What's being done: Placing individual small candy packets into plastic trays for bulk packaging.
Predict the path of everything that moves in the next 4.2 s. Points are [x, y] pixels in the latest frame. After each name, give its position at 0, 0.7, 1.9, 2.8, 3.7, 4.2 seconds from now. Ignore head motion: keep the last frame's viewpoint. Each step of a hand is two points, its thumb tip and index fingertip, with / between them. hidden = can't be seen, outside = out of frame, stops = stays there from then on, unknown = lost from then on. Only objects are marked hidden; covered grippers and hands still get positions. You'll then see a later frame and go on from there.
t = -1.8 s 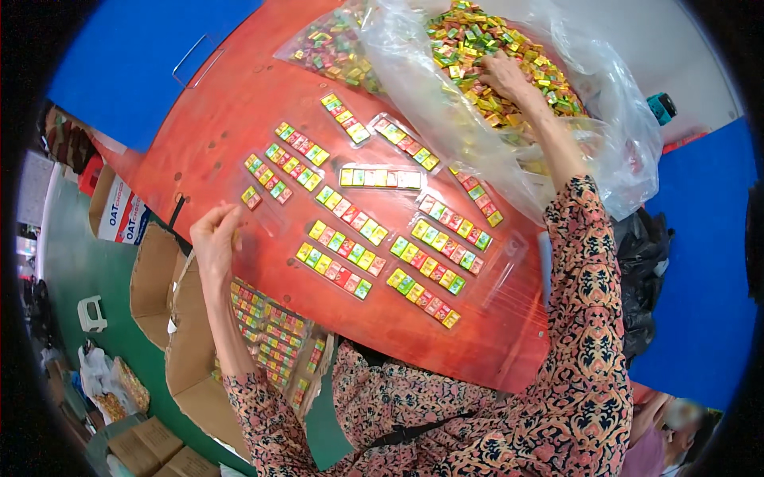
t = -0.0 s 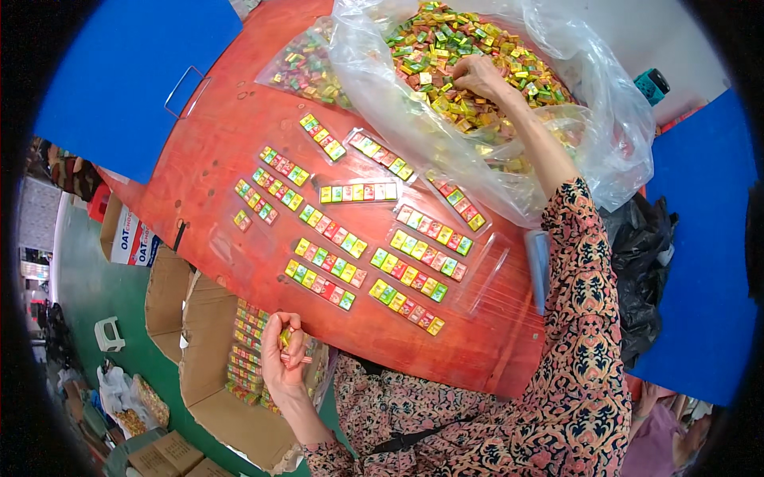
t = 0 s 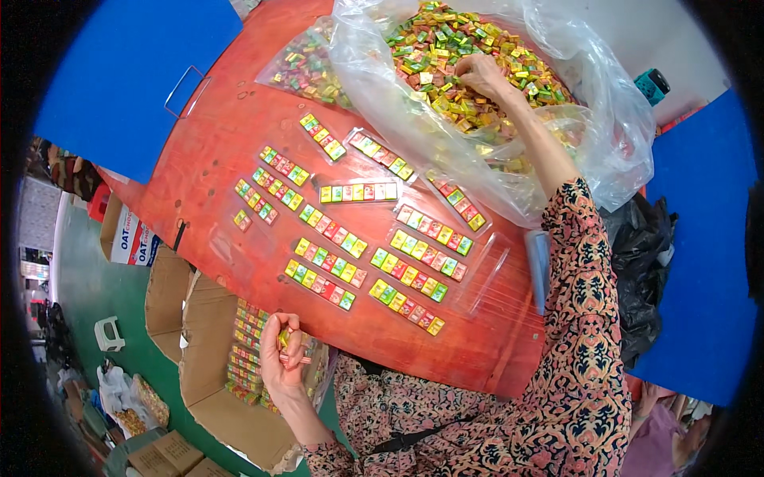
handful of candy packets: [286, 341] [289, 341] [299, 331] [266, 311] [266, 311] hidden
left hand: [270, 319]/[283, 319] [275, 319]/[286, 318] [283, 314]/[295, 312] [246, 291]/[261, 286] [248, 292]/[262, 288] unknown
right hand: [460, 80]/[458, 75] [451, 90]/[444, 79] [452, 53]/[444, 61] [261, 231]/[256, 222] [240, 203]/[245, 209] [246, 227]/[245, 220]

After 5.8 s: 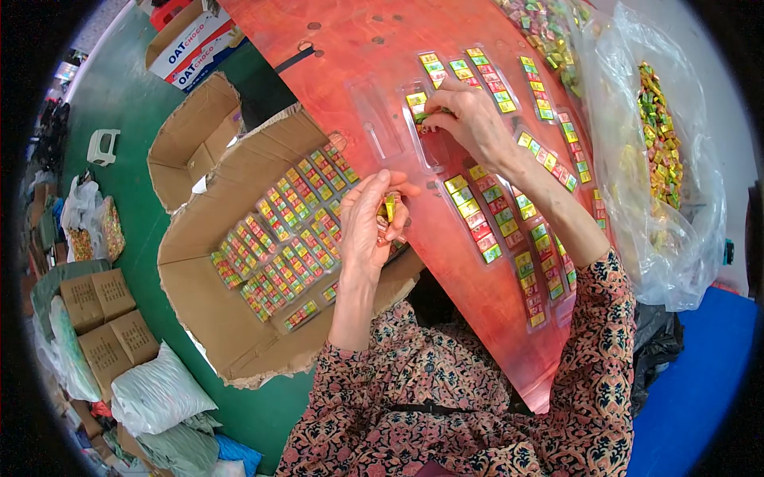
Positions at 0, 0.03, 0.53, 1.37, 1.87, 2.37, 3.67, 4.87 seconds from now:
green candy packet: hidden hidden hidden [432, 106] [426, 110] [432, 120] [450, 156] hidden
right hand: [432, 118]/[432, 110] [434, 118]/[434, 110] [433, 111]/[432, 108] [437, 92]/[427, 86] [434, 113]/[432, 100] [439, 127]/[438, 112] [430, 174]/[421, 172] [438, 133]/[443, 130]

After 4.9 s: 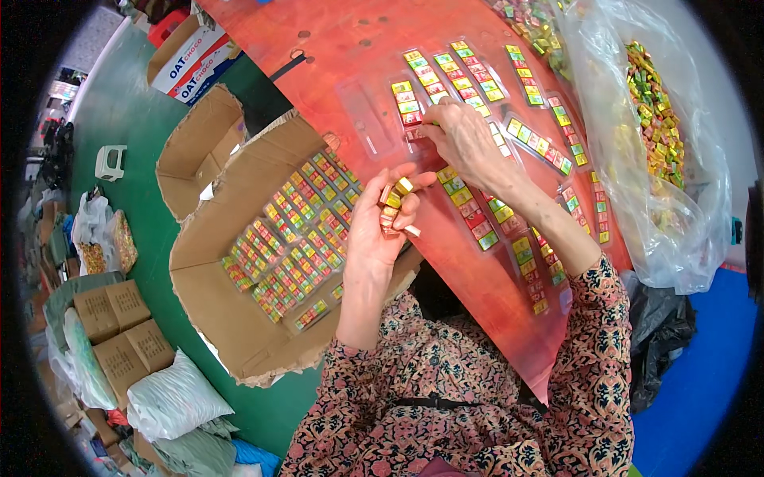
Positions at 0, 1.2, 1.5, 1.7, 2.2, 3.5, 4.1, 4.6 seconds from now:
handful of candy packets: [395, 203] [393, 211] [398, 214] [397, 213] [398, 215] [391, 215] [390, 216] [370, 209]
green candy packet: hidden [442, 134] [439, 131] [439, 125] [439, 112] [411, 70] [397, 84] [427, 56]
yellow candy packet: [403, 185] [416, 147] [415, 144] [411, 146] stops
left hand: [381, 168]/[410, 167] [383, 169]/[412, 167] [385, 171]/[414, 167] [385, 171]/[412, 166] [388, 175]/[413, 164] [378, 173]/[410, 168] [379, 175]/[410, 169] [362, 177]/[384, 169]
right hand: [428, 127]/[433, 123] [425, 153]/[427, 143] [422, 143]/[426, 136] [427, 139]/[428, 134] [426, 122]/[424, 112] [411, 75]/[413, 68] [403, 77]/[401, 69] [438, 42]/[417, 48]

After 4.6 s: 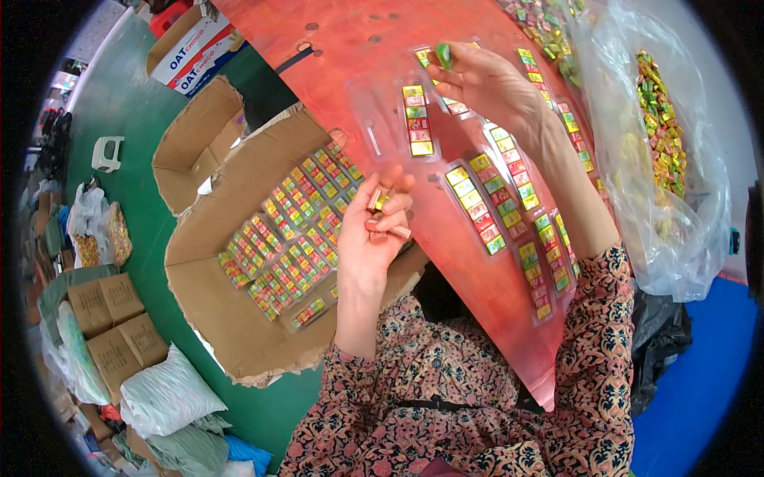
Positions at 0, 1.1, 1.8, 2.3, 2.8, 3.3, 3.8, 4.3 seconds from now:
handful of candy packets: [378, 209] [390, 202] [393, 202] [399, 197] [412, 200] stops
yellow candy packet: hidden hidden hidden hidden hidden [506, 62] [417, 85] [430, 194]
left hand: [371, 175]/[394, 168] [371, 186]/[396, 170] [361, 183]/[392, 165] [380, 182]/[406, 165] [390, 186]/[413, 171] [396, 182]/[422, 170] [394, 181]/[425, 168] [380, 180]/[417, 165]
right hand: [457, 41]/[434, 45] [432, 74]/[440, 77] [415, 189]/[412, 176] [635, 104]/[634, 98] [664, 152]/[667, 152] [519, 64]/[521, 58] [428, 85]/[428, 79] [433, 173]/[430, 170]

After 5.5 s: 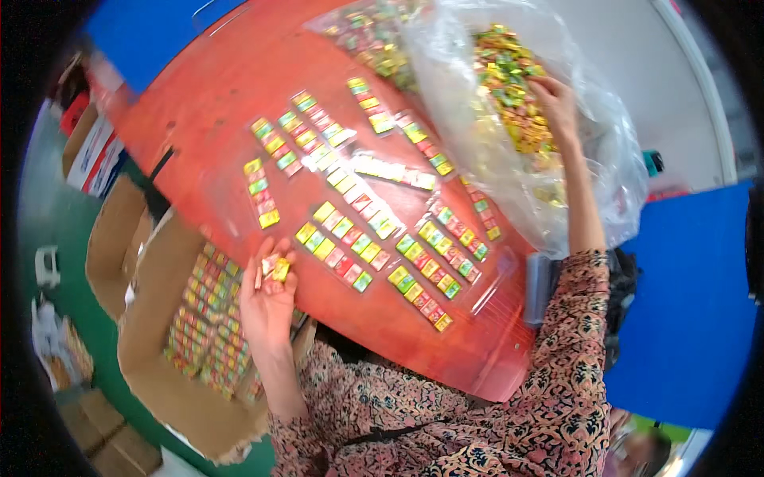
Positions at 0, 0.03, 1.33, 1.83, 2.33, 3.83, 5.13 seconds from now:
handful of candy packets: [270, 270] [275, 267] [290, 263] [290, 266] hidden [296, 266] [279, 273]
green candy packet: hidden hidden hidden hidden [350, 172] [257, 156] [259, 152]
yellow candy packet: [282, 270] [288, 266] [313, 248] [309, 261] hidden [316, 264] [297, 261]
left hand: [251, 259]/[272, 238] [253, 257]/[276, 236] [266, 249]/[290, 230] [270, 250]/[286, 240] unknown
right hand: [527, 82]/[524, 78] [544, 85]/[543, 81] [343, 190]/[339, 188] [392, 153]/[385, 154] [356, 159]/[337, 156] [269, 151]/[268, 145] [315, 228]/[311, 218]

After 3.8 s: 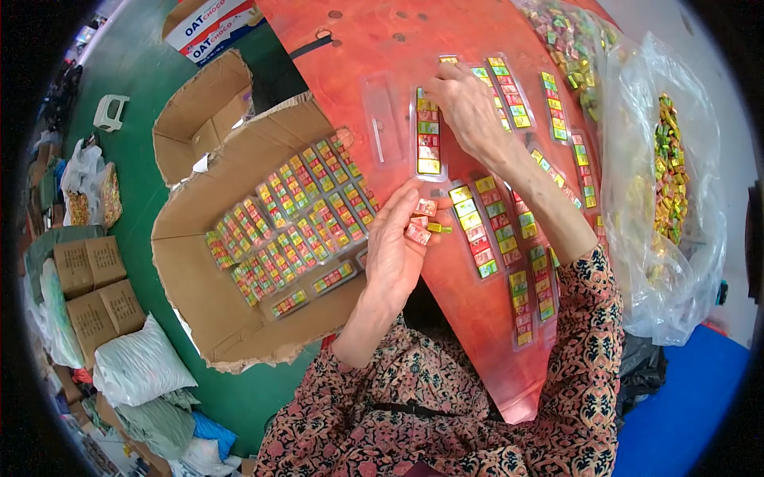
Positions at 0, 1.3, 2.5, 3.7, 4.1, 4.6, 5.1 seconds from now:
handful of candy packets: [421, 222] [396, 220] [347, 146] hidden hidden hidden [349, 101]
yellow candy packet: [438, 228] [418, 219] [415, 157] [392, 126] [389, 136] stops
red candy packet: hidden hidden [355, 138] [383, 102] [385, 104] [377, 105] hidden
left hand: [409, 192]/[424, 178] [385, 194]/[408, 188] [335, 122]/[353, 128] [385, 91]/[381, 83] [366, 107]/[368, 92] [367, 114]/[368, 105] [367, 112]/[367, 107]
right hand: [437, 95]/[437, 88] [468, 197]/[463, 184] [425, 155]/[422, 150] [393, 134]/[394, 113] [398, 126]/[400, 113] [390, 109]/[396, 97] [383, 114]/[397, 100]

